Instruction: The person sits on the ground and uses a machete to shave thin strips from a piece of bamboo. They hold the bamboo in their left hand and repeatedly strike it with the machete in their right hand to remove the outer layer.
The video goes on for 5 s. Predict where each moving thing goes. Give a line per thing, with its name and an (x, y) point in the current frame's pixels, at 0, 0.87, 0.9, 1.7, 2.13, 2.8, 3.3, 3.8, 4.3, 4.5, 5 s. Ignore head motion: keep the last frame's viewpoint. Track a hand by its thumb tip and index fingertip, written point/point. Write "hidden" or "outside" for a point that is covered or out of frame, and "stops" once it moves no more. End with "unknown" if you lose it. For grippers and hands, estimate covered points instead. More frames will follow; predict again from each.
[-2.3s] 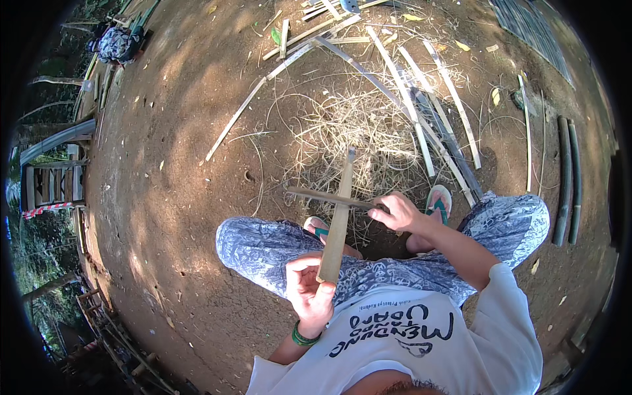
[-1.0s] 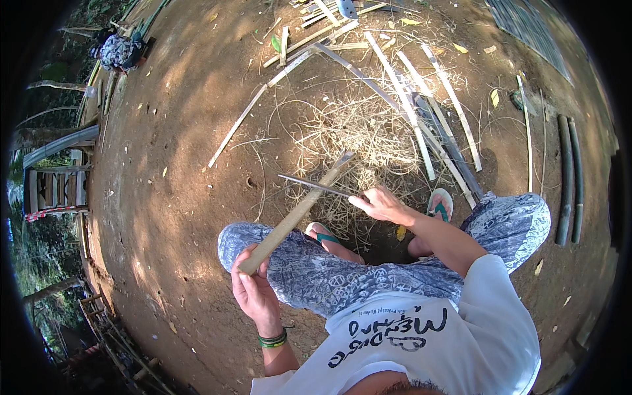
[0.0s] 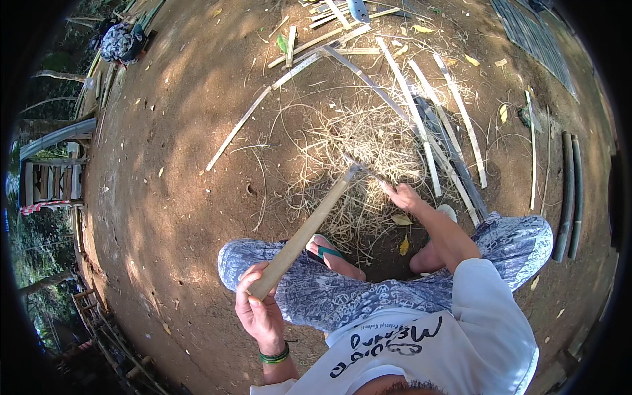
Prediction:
machete: (371, 174) (318, 237) (312, 247) (293, 292) (299, 291) (308, 264) (310, 244) (309, 246) (352, 183) (352, 187) (375, 174)
flat bamboo strip with dark skin: (310, 227) (331, 243) (330, 245) (336, 253) (339, 255) (348, 267) (334, 239) (326, 234) stops
left hand: (249, 301)/(257, 274) (296, 300)/(296, 285) (303, 300)/(300, 287) (330, 303)/(323, 284) (318, 312)/(302, 283) (320, 340)/(257, 334) (303, 283)/(289, 283) (291, 284)/(280, 284) (288, 284)/(278, 284) (287, 285)/(277, 284) (281, 281)/(271, 281)
right hand: (381, 186)/(394, 200) (356, 267)/(361, 273) (355, 278)/(361, 282) (361, 326)/(357, 274) (365, 322)/(372, 284) (366, 298)/(382, 284) (356, 266)/(369, 266) (349, 265)/(357, 264) (372, 204)/(388, 218) (371, 203)/(385, 208) (383, 180)/(398, 196)

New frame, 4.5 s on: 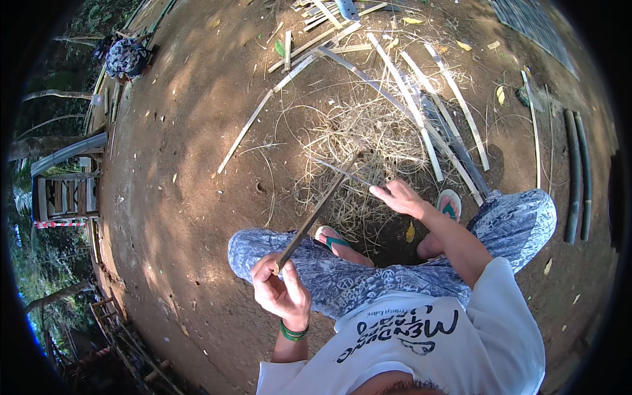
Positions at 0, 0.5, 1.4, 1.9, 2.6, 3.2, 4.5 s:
machete: (354, 177) (377, 165) (375, 96) (411, 19) (360, 147) (353, 178) (345, 173)
flat bamboo strip with dark skin: (318, 209) (321, 209) (297, 212) (359, 172) (370, 126) (368, 140) (344, 148)
left hand: (286, 263)/(277, 263) (281, 260)/(272, 261) (243, 328)/(238, 318) (327, 261)/(351, 237) (379, 205)/(366, 175) (359, 195)/(374, 179) (347, 233)/(345, 197)
right hand: (372, 191)/(388, 196) (385, 170)/(401, 185) (355, 111)/(359, 119) (389, 59)/(396, 69) (399, 177)/(412, 167) (408, 186)/(414, 180) (404, 163)/(410, 155)

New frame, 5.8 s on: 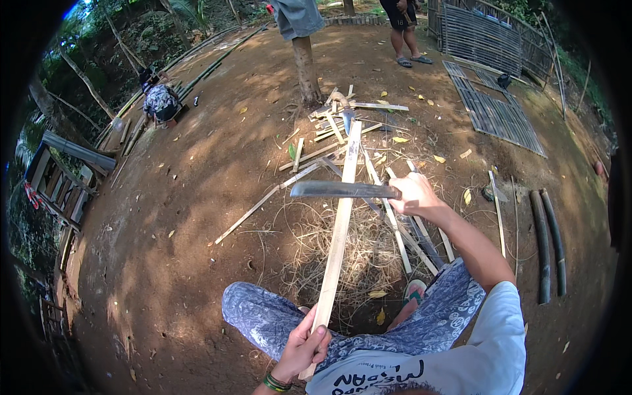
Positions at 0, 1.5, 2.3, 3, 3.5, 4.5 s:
machete: (354, 190) (345, 194) (332, 226) (340, 230) (350, 217) (355, 193)
flat bamboo strip with dark skin: (338, 242) (339, 231) (339, 239) (344, 245) (344, 244) (342, 257)
left hand: (324, 328)/(321, 303) (323, 292)/(339, 279) (322, 301)/(338, 289) (318, 319)/(334, 308) (315, 329)/(332, 318) (314, 339)/(328, 328)
right hand: (392, 198)/(397, 191) (384, 226)/(386, 221) (377, 235)/(381, 228) (388, 225)/(390, 222) (388, 218)/(393, 214) (396, 211)/(398, 208)

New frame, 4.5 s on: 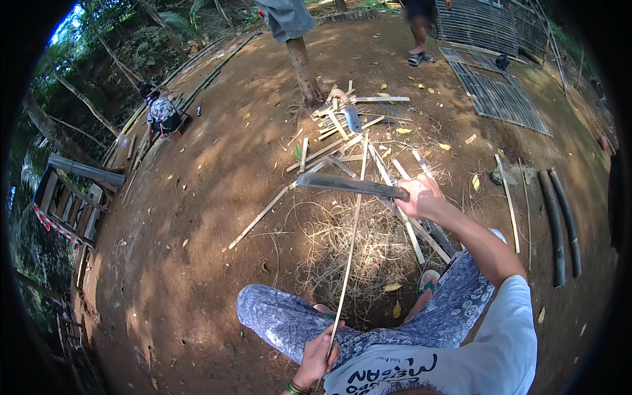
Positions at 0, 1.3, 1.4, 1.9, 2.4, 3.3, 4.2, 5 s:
machete: (359, 187) (333, 257) (328, 278) (358, 158) (341, 202) (340, 214) (332, 254) (335, 195)
flat bamboo strip with dark skin: (351, 252) (328, 223) (333, 221) (345, 233) (334, 227) (331, 234) (333, 227) (327, 230)
left hand: (327, 334)/(341, 323) (324, 268)/(331, 254) (327, 269)/(336, 254) (329, 302)/(340, 280) (324, 292)/(334, 272) (324, 299)/(338, 280) (325, 298)/(341, 277) (320, 299)/(334, 279)
right hand: (401, 201)/(403, 199) (368, 263)/(375, 259) (368, 271)/(374, 264) (391, 187)/(397, 189) (383, 214)/(385, 212) (380, 215)/(384, 214) (375, 237)/(376, 233) (376, 203)/(378, 204)

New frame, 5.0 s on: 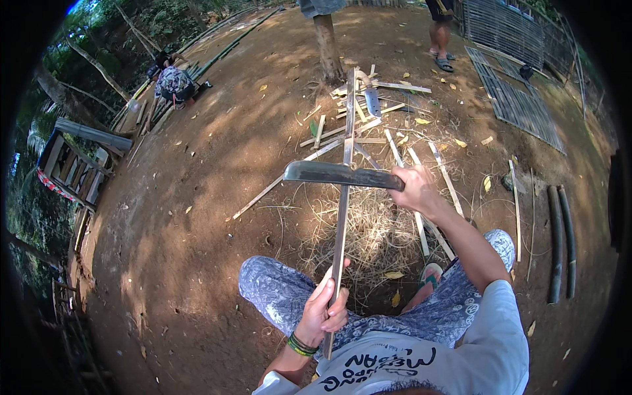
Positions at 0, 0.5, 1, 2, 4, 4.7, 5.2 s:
machete: (353, 176) (365, 156) (365, 164) (348, 201) (412, 95) (439, 57) (359, 131)
flat bamboo strip with dark skin: (343, 210) (347, 214) (344, 225) (351, 209) (371, 236) (363, 195) (354, 197)
left hand: (328, 280)/(343, 261) (327, 288)/(344, 271) (322, 305)/(340, 288) (336, 263)/(353, 245) (324, 326)/(342, 313) (325, 299)/(323, 288) (331, 270)/(337, 276)
right hand: (393, 189)/(395, 190) (401, 173)/(404, 173) (407, 166)/(405, 160) (391, 206)/(393, 200) (430, 127)/(437, 132) (408, 96)/(406, 93) (400, 157)/(409, 159)

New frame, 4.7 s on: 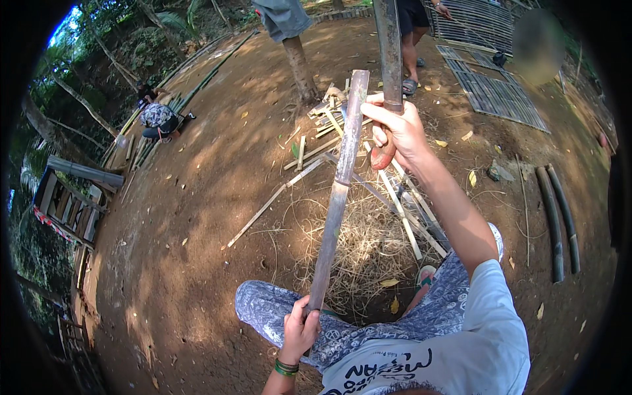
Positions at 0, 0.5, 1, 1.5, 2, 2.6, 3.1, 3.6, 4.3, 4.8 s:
machete: (391, 64) (325, 150) (343, 152) (368, 100) (352, 177) (407, 128) (346, 173) (325, 244) (352, 186) (349, 237)
flat bamboo strip with dark skin: (336, 209) (329, 212) (329, 234) (261, 196) (234, 216) (341, 240) (338, 219) (339, 211) (353, 209) (354, 207)
left hand: (317, 311)/(314, 301) (316, 283)/(323, 289) (311, 308)/(325, 315) (279, 245)/(282, 240) (300, 214)/(291, 208) (283, 290)/(328, 282) (322, 276)/(338, 262) (331, 280)/(342, 271) (337, 301)/(342, 280) (334, 308)/(339, 288)
right hand: (365, 109)/(364, 105) (367, 169)/(377, 168) (395, 150)/(399, 146) (375, 158)/(376, 168) (350, 210)/(343, 225) (384, 143)/(386, 146) (377, 205)/(387, 210) (373, 245)/(378, 241) (388, 213)/(391, 208) (395, 216)/(402, 217)

